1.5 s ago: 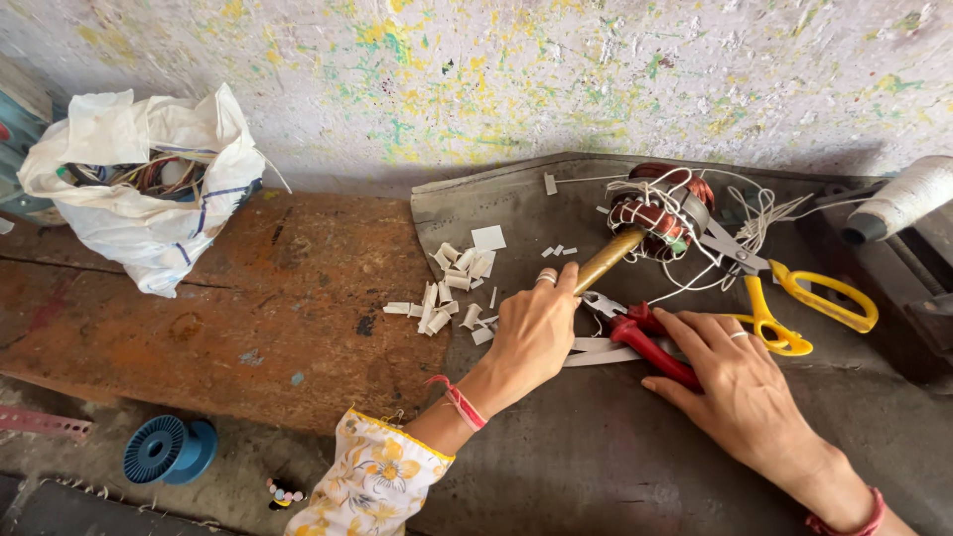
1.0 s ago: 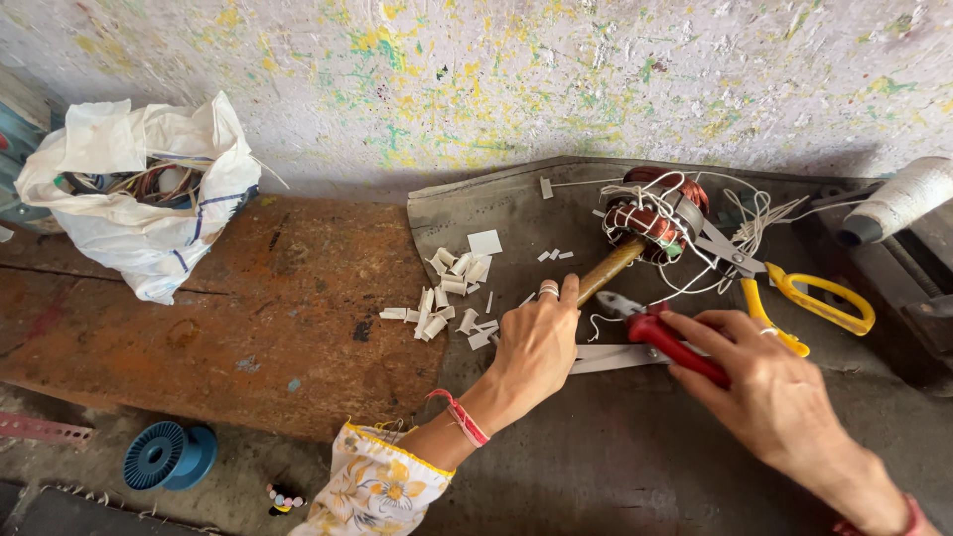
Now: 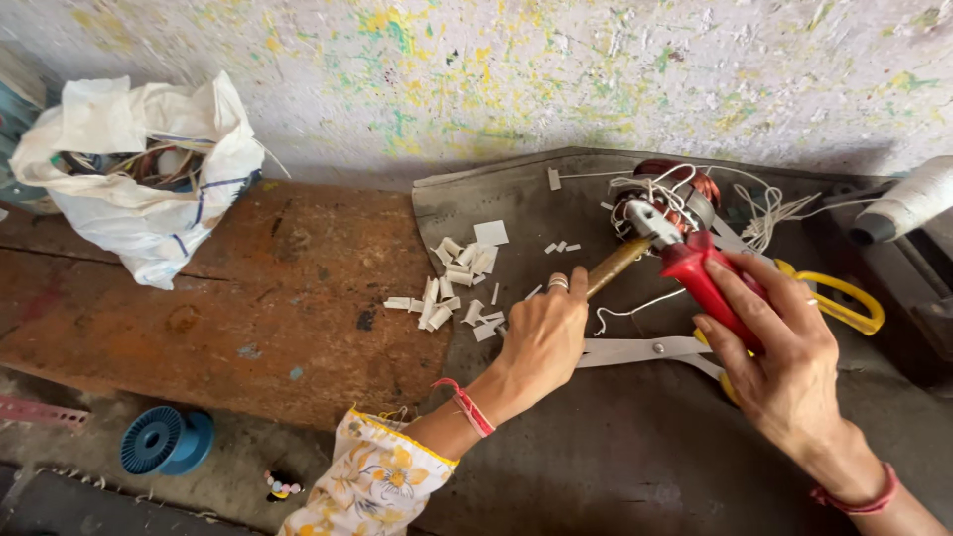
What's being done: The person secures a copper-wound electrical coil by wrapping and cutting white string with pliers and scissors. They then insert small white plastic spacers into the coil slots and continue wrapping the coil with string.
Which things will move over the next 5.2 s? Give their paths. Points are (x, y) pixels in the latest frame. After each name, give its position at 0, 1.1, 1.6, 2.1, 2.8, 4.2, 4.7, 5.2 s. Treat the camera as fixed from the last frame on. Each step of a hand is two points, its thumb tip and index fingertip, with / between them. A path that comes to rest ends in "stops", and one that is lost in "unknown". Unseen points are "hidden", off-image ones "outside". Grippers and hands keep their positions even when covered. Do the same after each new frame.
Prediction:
red-handled pliers: (695, 271) (677, 355) (677, 355) (677, 355) (655, 303) (691, 329) stops
left hand: (565, 320)/(572, 269) (579, 306)/(575, 265) (580, 309)/(578, 267) (580, 308)/(578, 269) (568, 319)/(575, 270) (576, 303)/(569, 275) (577, 307)/(572, 270) (564, 319)/(571, 268)
right hand: (699, 321)/(710, 267) (671, 250)/(719, 136) (659, 240)/(678, 132) (676, 363)/(689, 303) (662, 347)/(677, 269) (707, 289)/(736, 198) (658, 233)/(676, 128) (638, 241)/(675, 138)

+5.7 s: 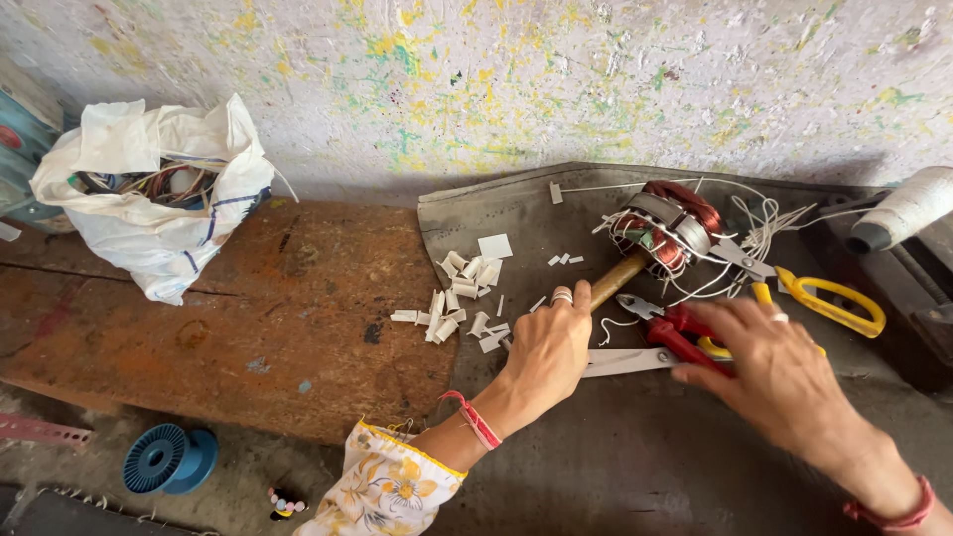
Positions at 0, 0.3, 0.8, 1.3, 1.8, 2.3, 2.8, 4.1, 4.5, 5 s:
red-handled pliers: (685, 332) (686, 328) (694, 294) (669, 308) (682, 327) (705, 347) (705, 347) (705, 347) (700, 347) (678, 310)
right hand: (674, 364)/(696, 303) (686, 358)/(692, 291) (687, 334)/(692, 273) (675, 341)/(673, 283) (697, 368)/(691, 307) (711, 327)/(719, 264) (661, 284)/(707, 164) (702, 356)/(721, 296) (697, 377)/(695, 309) (681, 343)/(680, 277)

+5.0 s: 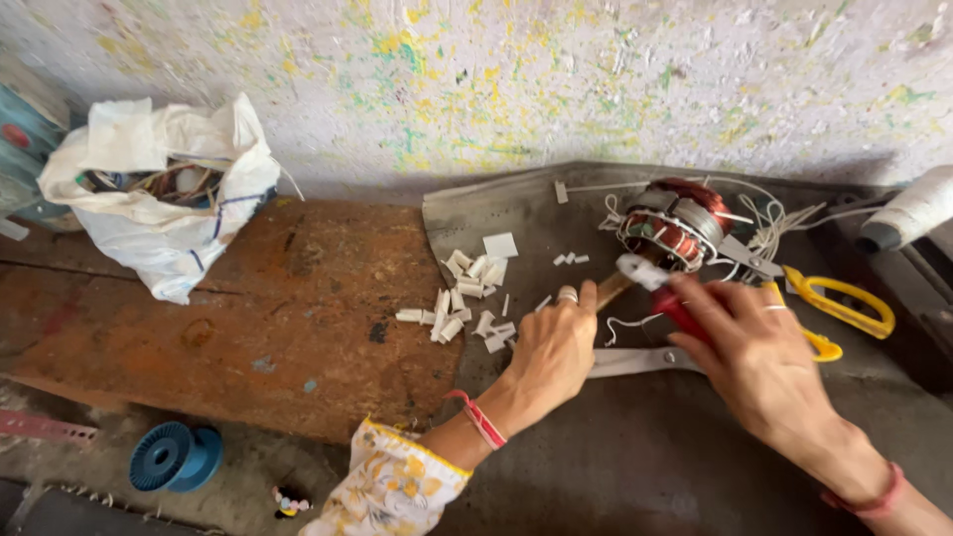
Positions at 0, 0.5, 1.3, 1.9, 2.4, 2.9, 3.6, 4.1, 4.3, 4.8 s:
red-handled pliers: (682, 308) (703, 283) (709, 378) (709, 378) (703, 377) (665, 314) (693, 362) (715, 379) stops
left hand: (578, 329)/(584, 281) (579, 329)/(585, 279) (590, 316)/(584, 278) (580, 318)/(574, 278) (588, 314)/(576, 276) (579, 318)/(578, 279) (588, 309)/(577, 277) (591, 310)/(581, 281) (592, 314)/(583, 279) (578, 323)/(580, 277)
right hand: (685, 341)/(684, 275) (688, 317)/(690, 254) (727, 327)/(739, 249) (707, 279)/(725, 209) (693, 406)/(701, 335) (667, 337)/(665, 284) (697, 396)/(686, 336) (694, 269)/(736, 159) (679, 256)/(699, 152) (706, 359)/(715, 314)

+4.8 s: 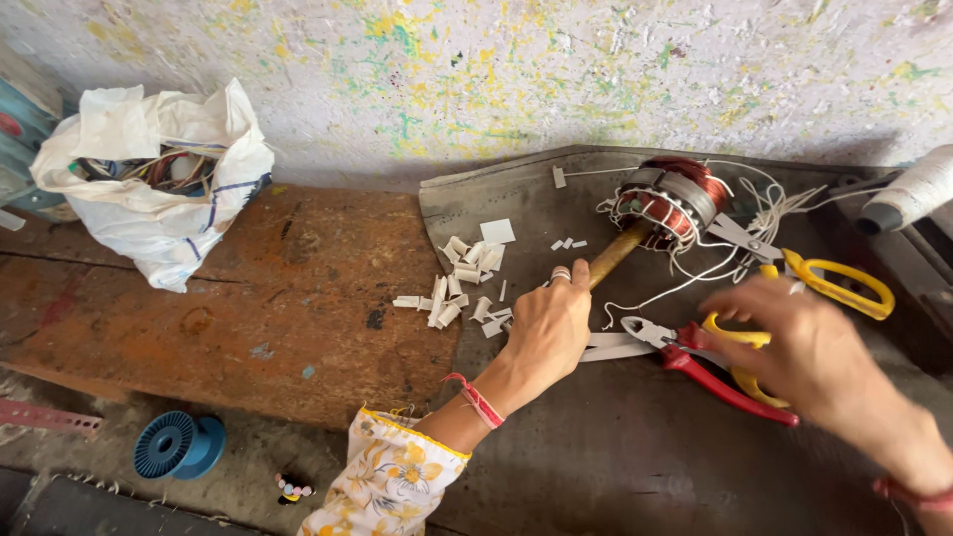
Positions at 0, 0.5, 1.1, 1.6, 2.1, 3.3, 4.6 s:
red-handled pliers: (703, 359) (706, 335) (659, 291) (700, 355) (700, 355) (700, 355) (693, 256)
copper-wound coil with string lacing: (669, 203) (669, 203) (669, 203) (669, 203) (672, 199) (650, 191) (658, 195)
right hand: (699, 339)/(708, 295) (705, 371)/(718, 303) (663, 311)/(674, 252) (711, 356)/(719, 294) (678, 244)/(698, 143) (645, 215)/(652, 120) (685, 283)/(709, 217)

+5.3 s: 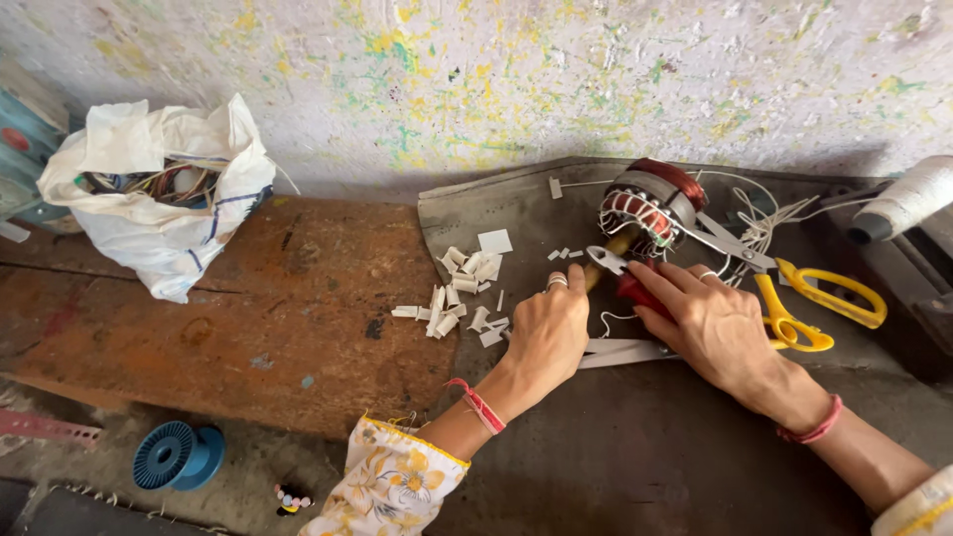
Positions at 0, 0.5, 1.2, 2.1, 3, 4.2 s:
red-handled pliers: (643, 290) (685, 346) (698, 354) (698, 354) (660, 284) (717, 336)
left hand: (569, 313)/(569, 264) (578, 299)/(567, 266) (581, 300)/(570, 265) (583, 306)/(576, 268) (572, 312)/(572, 271) (585, 300)/(574, 268)
right hand: (644, 313)/(641, 264) (682, 368)/(677, 317) (658, 245)/(682, 152) (696, 281)/(713, 222) (645, 305)/(641, 253) (675, 256)/(703, 147)

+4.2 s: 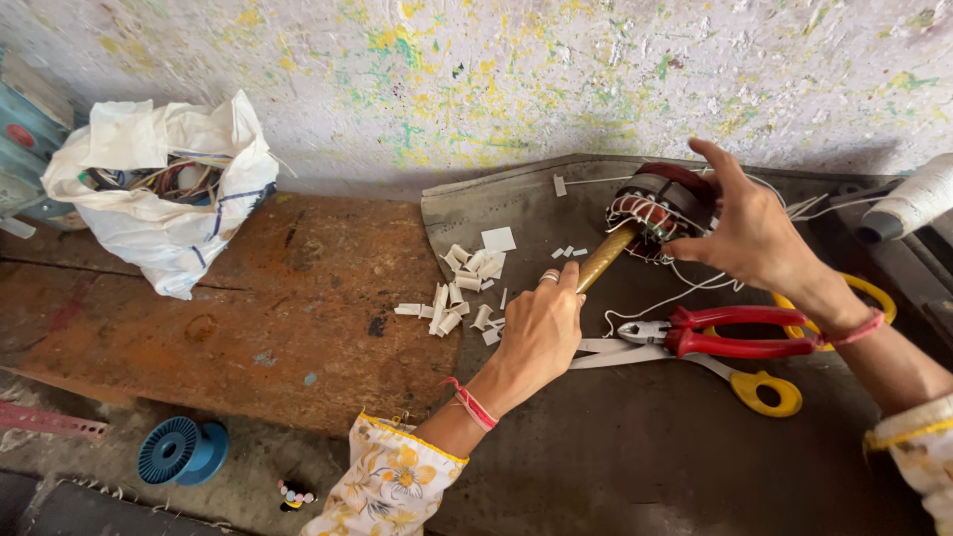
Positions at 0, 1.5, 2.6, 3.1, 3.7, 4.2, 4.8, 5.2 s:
red-handled pliers: (712, 333) (693, 330) (704, 337) (707, 323) stops
copper-wound coil with string lacing: (664, 210) (667, 215) (667, 215) (664, 213) (668, 203) (648, 218) (624, 236) (637, 241)
wooden-handled hammer: (578, 283) (585, 285) (547, 312) (479, 248) (487, 248) stops
left hand: (580, 297)/(570, 265) (584, 306)/(580, 268) (538, 332)/(537, 304) (483, 252)/(472, 241) (643, 234)/(659, 141) (641, 188)/(639, 164) (618, 200)/(569, 214) (629, 267)/(632, 230)
right hand: (671, 253)/(699, 143) (703, 364)/(694, 296) (702, 375)/(677, 310) (655, 245)/(689, 143) (675, 234)/(718, 142) (684, 206)/(700, 158) (684, 200)/(678, 199) (657, 273)/(649, 233)

